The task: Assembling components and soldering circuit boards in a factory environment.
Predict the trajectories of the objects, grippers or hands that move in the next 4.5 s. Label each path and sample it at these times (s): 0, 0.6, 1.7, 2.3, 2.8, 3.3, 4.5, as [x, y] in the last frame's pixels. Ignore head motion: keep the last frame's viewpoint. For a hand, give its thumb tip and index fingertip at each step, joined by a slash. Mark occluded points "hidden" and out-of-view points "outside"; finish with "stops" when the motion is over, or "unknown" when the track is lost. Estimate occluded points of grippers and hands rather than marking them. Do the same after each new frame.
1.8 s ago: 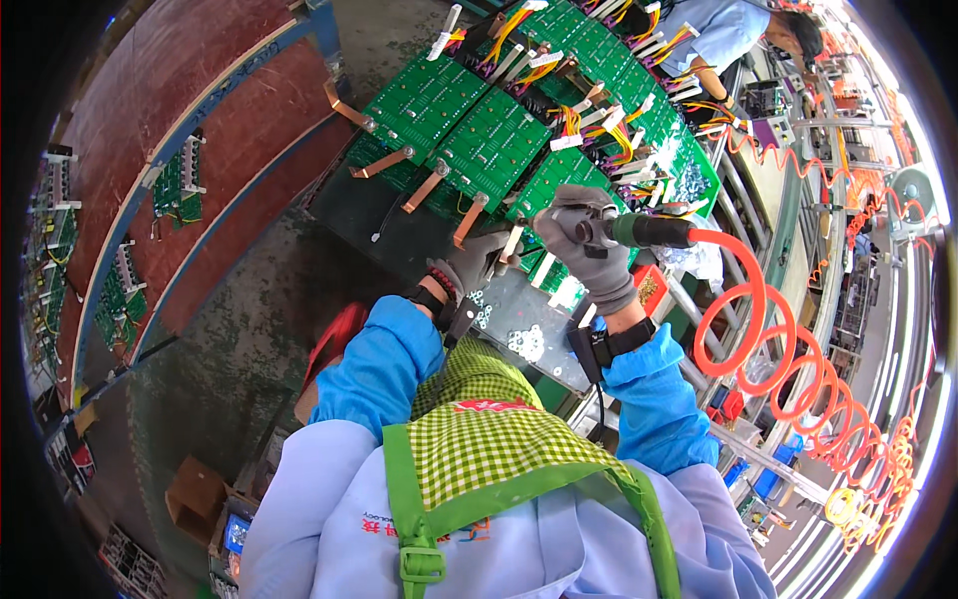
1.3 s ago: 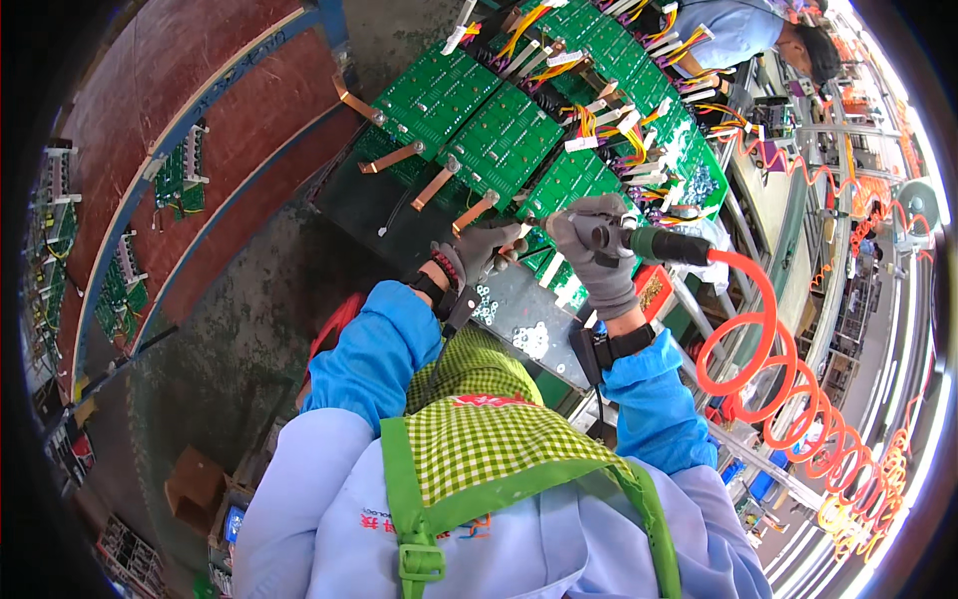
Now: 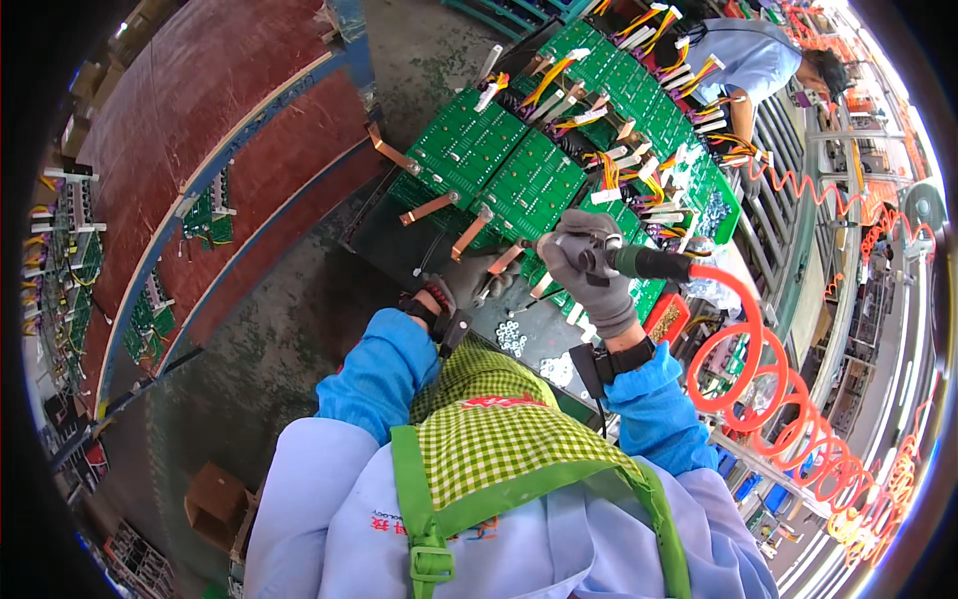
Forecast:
green and black pneumatic driver with coiled hose: [623, 261] [626, 258] [627, 251] [606, 224] [589, 209] [584, 205] [550, 204]
small steel wrench: [485, 288] [478, 288] [492, 290] [470, 289] [463, 271] [463, 269] [422, 247]
left hand: [506, 252]/[520, 257] [506, 244]/[521, 250] [510, 253]/[526, 253] [491, 257]/[503, 260] [479, 226]/[497, 227] [481, 224]/[494, 226] [438, 200]/[462, 205]
right hand: [547, 250]/[562, 222] [548, 245]/[564, 222] [551, 242]/[570, 224] [520, 214]/[545, 183] [505, 209]/[521, 189] [501, 207]/[519, 190] [467, 199]/[479, 173]

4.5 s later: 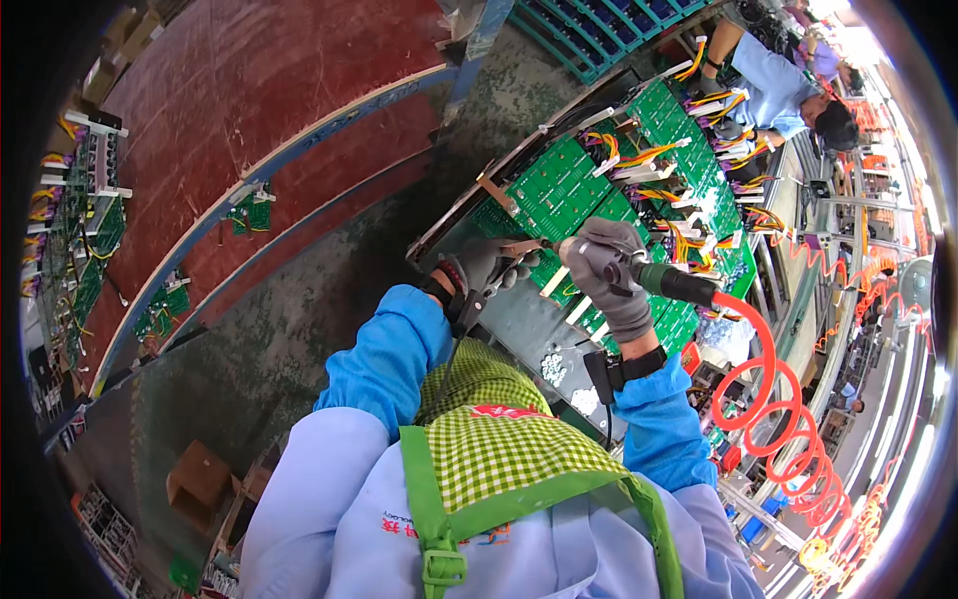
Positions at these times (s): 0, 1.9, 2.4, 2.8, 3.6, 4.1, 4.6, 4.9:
green and black pneumatic driver with coiled hose: [641, 274] [672, 240] [635, 220] [618, 219] [626, 210] [614, 203] [603, 202] [569, 210]
small steel wrench: [497, 280] hidden [463, 214] [454, 251] [480, 261] [485, 240] [486, 240] hidden
bent copper strip: [497, 195] [497, 195] [497, 195] [492, 218] [504, 231] [494, 229] stops
left hand: [521, 238]/[539, 245] [518, 262]/[525, 270] [464, 158]/[486, 183] [470, 201]/[484, 221] [504, 224]/[521, 222] [509, 212]/[503, 239] stops
right hand: [567, 254]/[582, 232] [591, 223]/[606, 198] [556, 211]/[578, 182] [545, 212]/[565, 186] [542, 210]/[562, 180] [537, 205]/[556, 178] [529, 208]/[547, 191] [524, 222]/[538, 195]

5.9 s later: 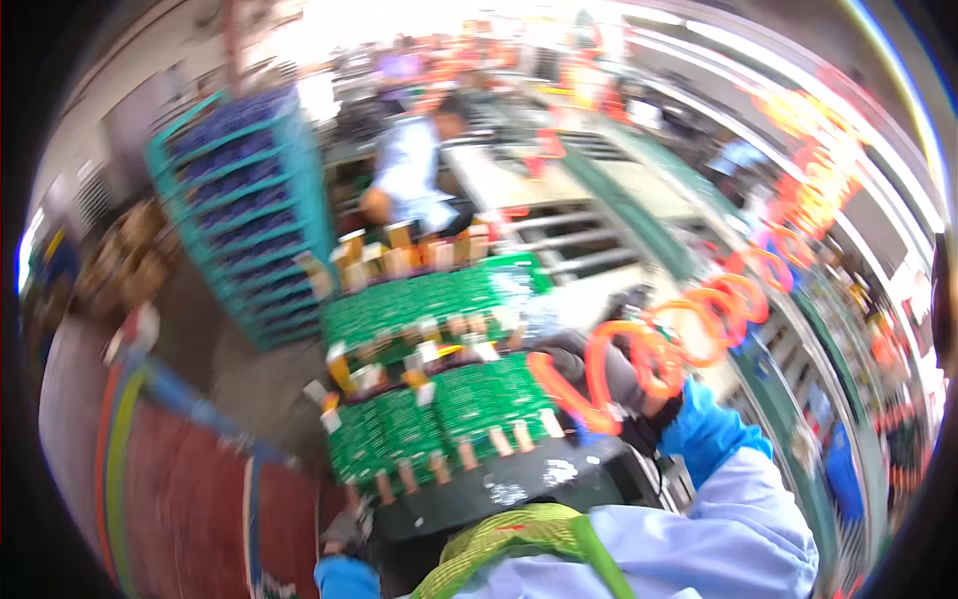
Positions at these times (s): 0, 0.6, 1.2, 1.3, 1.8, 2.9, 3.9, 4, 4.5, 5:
left hand: [373, 512]/[371, 506] [562, 454]/[561, 459] [605, 449]/[607, 460] [607, 449]/[608, 460] [611, 458]/[606, 458] [625, 435]/[627, 419] [679, 479]/[694, 465] [672, 487]/[685, 473] [690, 535]/[710, 524] [700, 531]/[713, 520]
right hand: [554, 384]/[538, 362] [776, 265]/[778, 255] [763, 202]/[767, 194] [763, 200]/[766, 192] [770, 203]/[774, 194] [624, 570]/[623, 575] outside outside [557, 591]/[554, 590] [707, 594]/[722, 594]

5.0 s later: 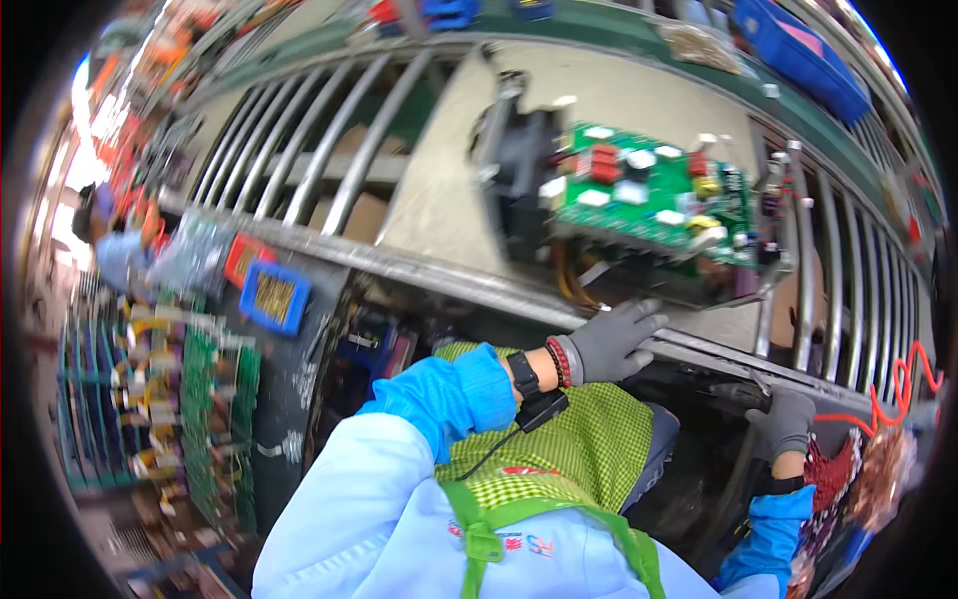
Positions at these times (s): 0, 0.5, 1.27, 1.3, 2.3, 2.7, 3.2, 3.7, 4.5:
gray pneumatic screwdriver: [741, 397] [712, 422] [587, 435] [588, 434] [553, 407] [555, 400] [552, 377] [552, 373] [518, 352]
left hand: [642, 357]/[655, 317] [313, 280]/[303, 278] [266, 268]/[260, 261] [261, 267]/[256, 259] [529, 261]/[541, 282] [540, 273]/[544, 285] [545, 271]/[543, 285] [528, 274]/[543, 252] [538, 231]/[555, 233]
right hand: [749, 420]/[776, 398] [732, 469]/[758, 448] [554, 491]/[559, 466] [554, 491]/[558, 467] [540, 455]/[542, 449] [547, 441]/[543, 437] [541, 414]/[538, 414] [543, 406]/[537, 410] [515, 376]/[491, 385]

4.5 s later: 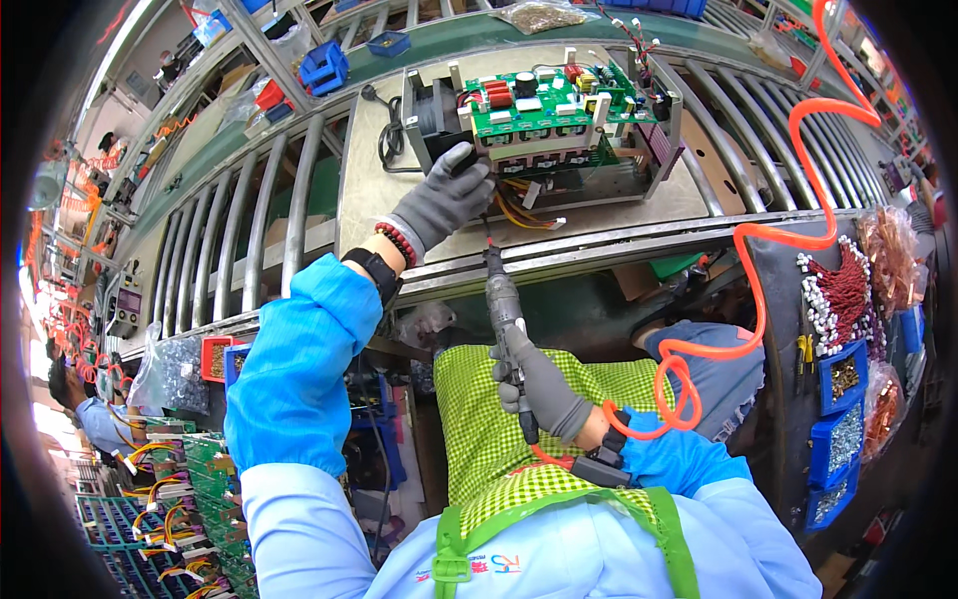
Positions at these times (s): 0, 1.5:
gray pneumatic screwdriver: [506, 314] [739, 242]
left hand: [472, 200]/[488, 194] [509, 198]/[516, 204]
right hand: [514, 332]/[497, 358] [708, 267]/[721, 247]

